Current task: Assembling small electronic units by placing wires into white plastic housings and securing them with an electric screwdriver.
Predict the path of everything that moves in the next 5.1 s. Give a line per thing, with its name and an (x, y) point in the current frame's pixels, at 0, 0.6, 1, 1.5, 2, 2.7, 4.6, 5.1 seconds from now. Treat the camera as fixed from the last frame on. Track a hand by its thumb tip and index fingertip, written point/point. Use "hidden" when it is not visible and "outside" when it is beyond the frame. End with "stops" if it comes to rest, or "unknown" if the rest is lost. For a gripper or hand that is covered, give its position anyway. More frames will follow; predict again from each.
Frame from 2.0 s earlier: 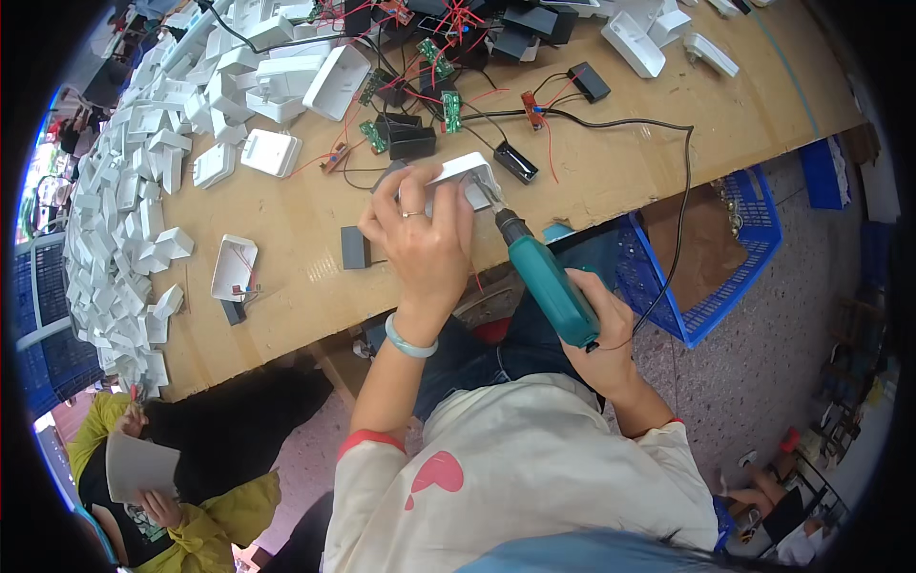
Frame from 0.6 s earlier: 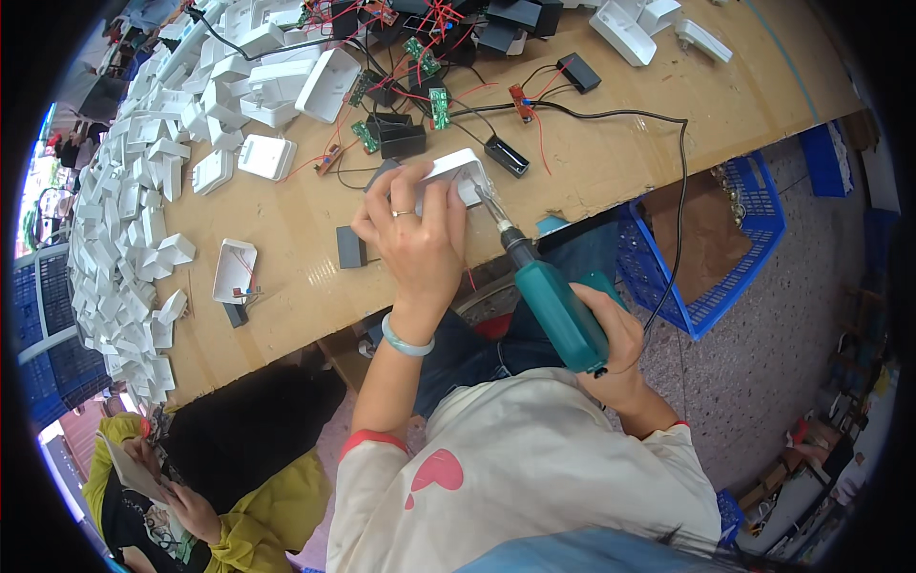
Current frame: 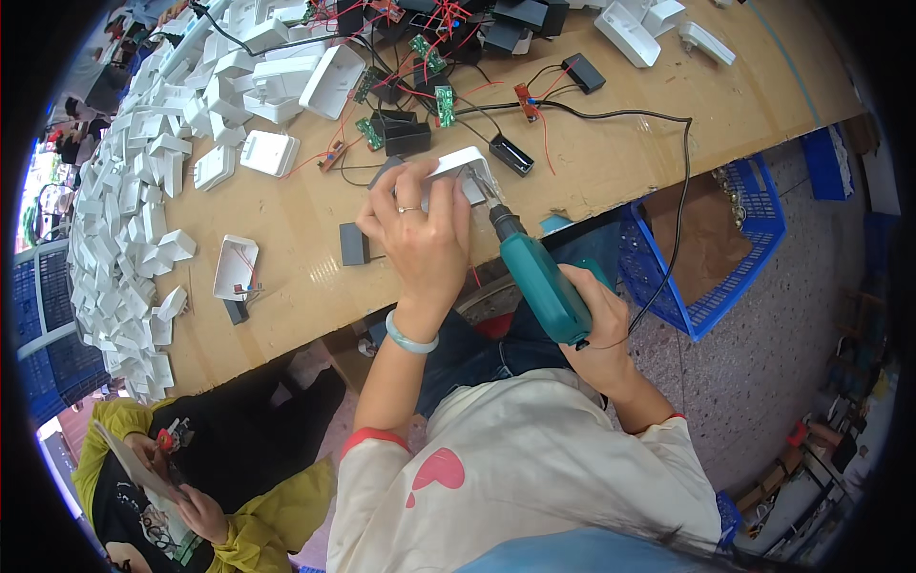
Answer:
teal soldering gun: (538, 278) (539, 283) (547, 292) (582, 313) (595, 314) (556, 294) (542, 281) (541, 282)
left hand: (457, 193)/(449, 184) (456, 189)/(451, 185) (458, 190)/(450, 186) (444, 223)/(446, 206) (455, 247)/(472, 230) (458, 197)/(452, 191) unknown
right hand: (552, 308)/(554, 266) (551, 314)/(557, 271) (557, 321)/(564, 276) (576, 332)/(587, 299) (580, 327)/(596, 304) (560, 316)/(568, 287) (563, 317)/(559, 272) (556, 315)/(558, 276)

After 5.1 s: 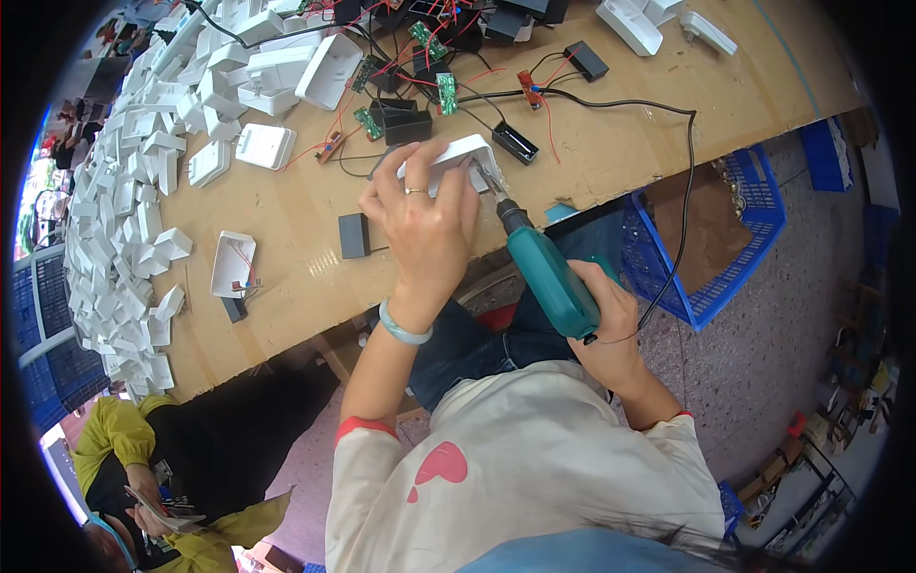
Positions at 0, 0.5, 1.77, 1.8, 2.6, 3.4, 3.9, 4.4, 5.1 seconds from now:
teal soldering gun: (545, 272) (546, 279) (601, 267) (600, 265) (654, 243) (650, 247) (648, 248) (637, 251) (575, 280)
white plastic housing: (454, 168) (454, 168) (266, 240) (265, 239) (262, 250) stops
white plastic housing: (265, 145) (265, 145) (265, 145) (265, 145) (445, 191) (411, 159) (431, 149) stops
black box with wired circuit board: (353, 235) (354, 235) (249, 315) stops
black box with wired circuit board: (380, 162) (380, 162) (380, 162) (380, 162) (380, 162) (380, 162) (376, 164) (373, 165) (343, 218)
left hand: (464, 185)/(457, 179) (465, 186)/(458, 179) (295, 234)/(262, 234) (289, 216)/(253, 214) (437, 240)/(436, 187) (450, 170)/(459, 130) (417, 162)/(381, 121) (278, 123)/(276, 116) (431, 164)/(432, 155)
right hand: (561, 306)/(563, 267) (558, 310)/(567, 274) (582, 287)/(598, 282) (581, 286)/(597, 281) (618, 260)/(636, 261) (617, 263)/(632, 262) (614, 264)/(630, 261) (604, 269)/(621, 259) (568, 296)/(580, 272)

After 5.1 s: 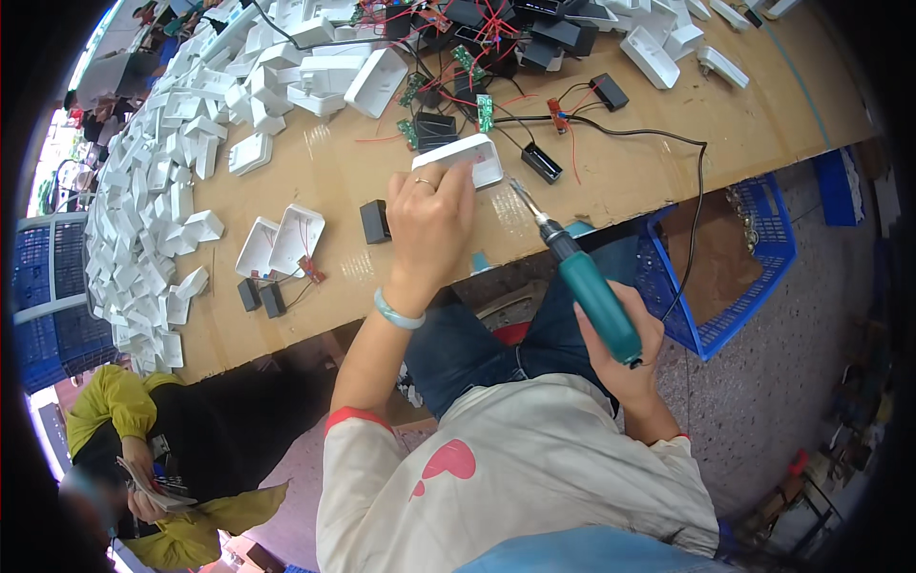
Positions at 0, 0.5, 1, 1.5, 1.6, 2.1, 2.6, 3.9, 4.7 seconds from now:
teal soldering gun: (590, 292) (558, 252) (552, 248) (546, 252) (546, 252) (545, 257) (561, 271) (615, 295) (565, 281)
left hand: (465, 177)/(466, 168) (463, 173)/(464, 169) (465, 174)/(465, 168) (465, 174)/(466, 168) (466, 173)/(466, 169) (466, 174)/(465, 172) (467, 173)/(465, 173) (450, 269)/(452, 257) (464, 185)/(455, 180)
right hand: (582, 307)/(595, 284) (559, 277)/(568, 250) (556, 281)/(563, 243) (565, 284)/(564, 250) (565, 285)/(564, 250) (568, 290)/(565, 250) (572, 297)/(575, 265) (597, 316)/(610, 289) (563, 301)/(575, 277)

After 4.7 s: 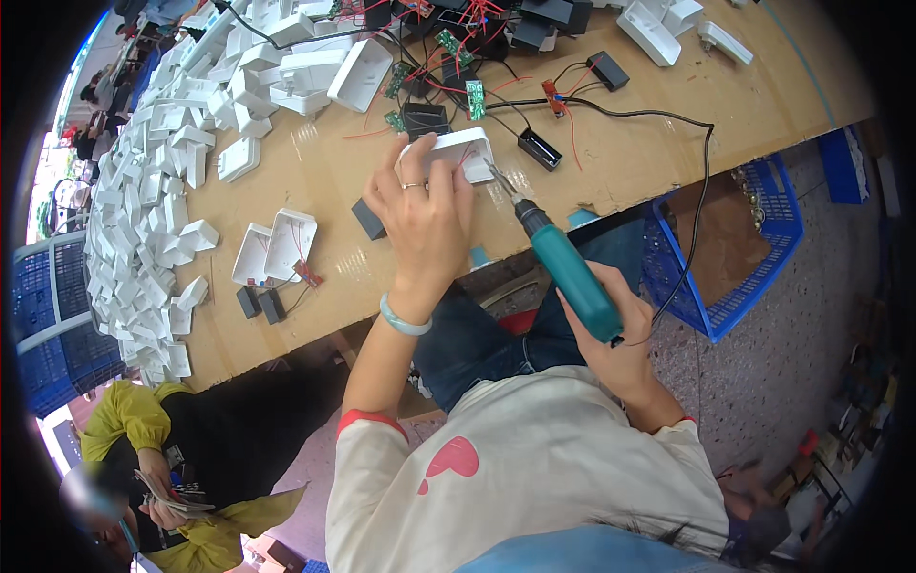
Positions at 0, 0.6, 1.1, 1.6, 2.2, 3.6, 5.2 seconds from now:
teal soldering gun: (568, 272) (541, 257) (536, 263) (535, 262) (536, 269) (621, 276) (648, 253)
white plastic housing: (451, 159) (454, 159) (456, 159) (455, 159) (453, 159) (286, 233) (286, 233)
white plastic housing: (359, 74) (359, 74) (359, 74) (359, 74) (359, 74) (352, 78) (426, 157)
left hand: (458, 176)/(448, 171) (459, 179)/(450, 171) (460, 181)/(451, 173) (460, 180)/(451, 172) (459, 179)/(450, 172) (340, 96)/(326, 85) (370, 236)/(355, 226)
right hand: (568, 294)/(579, 268) (549, 288)/(556, 254) (556, 304)/(553, 254) (556, 303)/(555, 258) (556, 306)/(556, 262) (600, 296)/(619, 275) (615, 273)/(631, 262)

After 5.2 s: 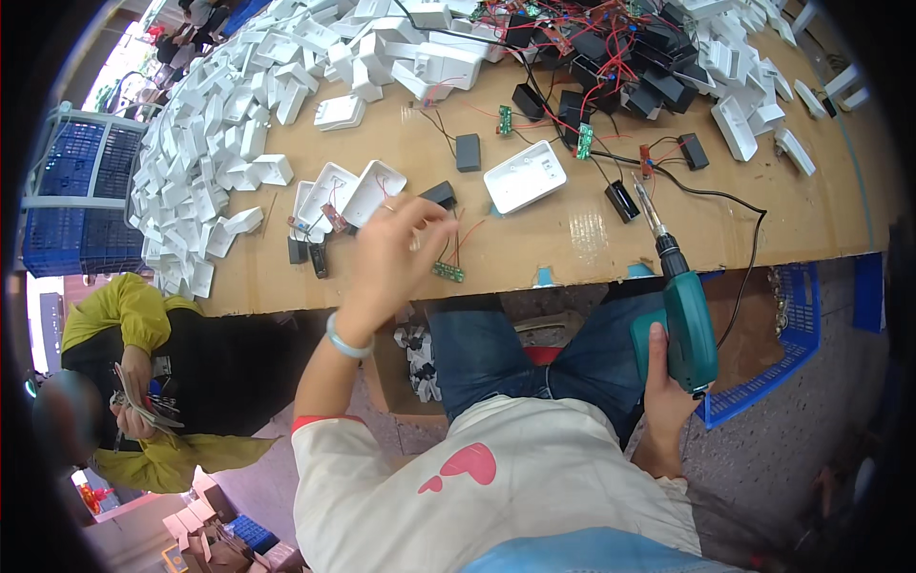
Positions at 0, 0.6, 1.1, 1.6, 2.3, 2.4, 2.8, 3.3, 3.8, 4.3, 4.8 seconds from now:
teal soldering gun: (686, 315) (668, 317) (639, 342) (606, 321) (600, 318) (599, 317) (597, 316) (593, 317) (594, 321) (603, 328) (605, 327)
white plastic housing: (524, 176) (524, 176) (541, 206) stops
left hand: (451, 227)/(440, 213) (498, 193)/(491, 187) (543, 221)/(541, 215) stops
right hand: (653, 326)/(669, 320) (639, 333)/(660, 317) (621, 351)/(640, 336) (602, 342)/(616, 316) (598, 344)/(611, 313) (598, 342)/(611, 312) (602, 350)/(610, 316) (596, 349)/(608, 316) (592, 354)/(611, 320) (600, 356)/(615, 319) (605, 348)/(618, 320)

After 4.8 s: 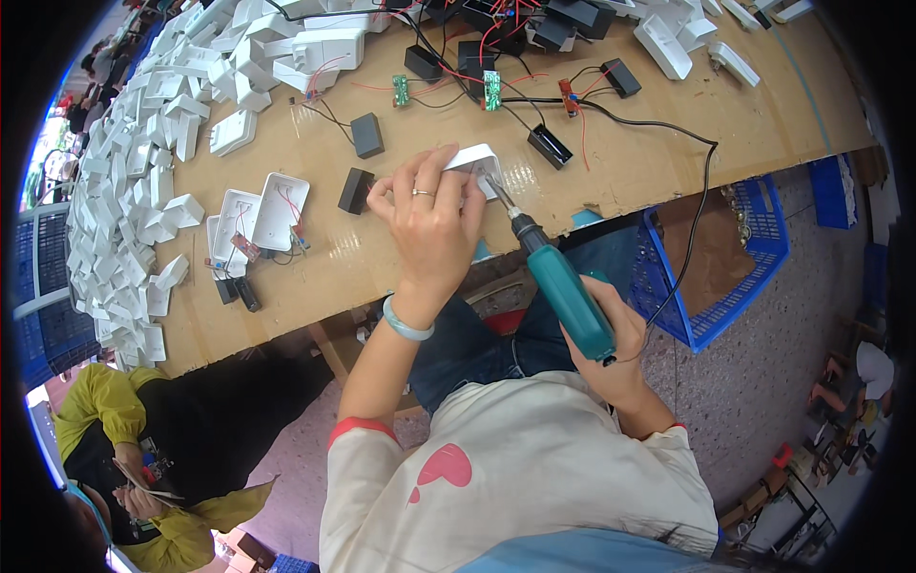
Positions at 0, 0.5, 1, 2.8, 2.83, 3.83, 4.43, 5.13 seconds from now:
teal soldering gun: (563, 289) (552, 277) (550, 280) (630, 307) (630, 306) (647, 293) (644, 299) (636, 307)
white plastic housing: (465, 175) (468, 174) (469, 175) (458, 172) (458, 173) (453, 172) (438, 184) (410, 187)
black box with wired circuit board: (355, 191) (357, 191) (356, 191) (353, 191) (351, 193) (358, 186) (355, 198) (386, 235)
left hand: (471, 185)/(463, 185) (473, 184)/(464, 186) (472, 184)/(466, 186) (465, 174)/(452, 171) (465, 176)/(450, 173) (386, 199)/(400, 201) (364, 227)/(370, 229) (358, 164)/(353, 146)
right hand: (567, 310)/(575, 280) (565, 308)/(565, 270) (564, 312)/(565, 275) (599, 317)/(615, 293) (599, 317)/(615, 294) (611, 303)/(621, 298) (606, 309)/(618, 299) (603, 319)/(617, 297)

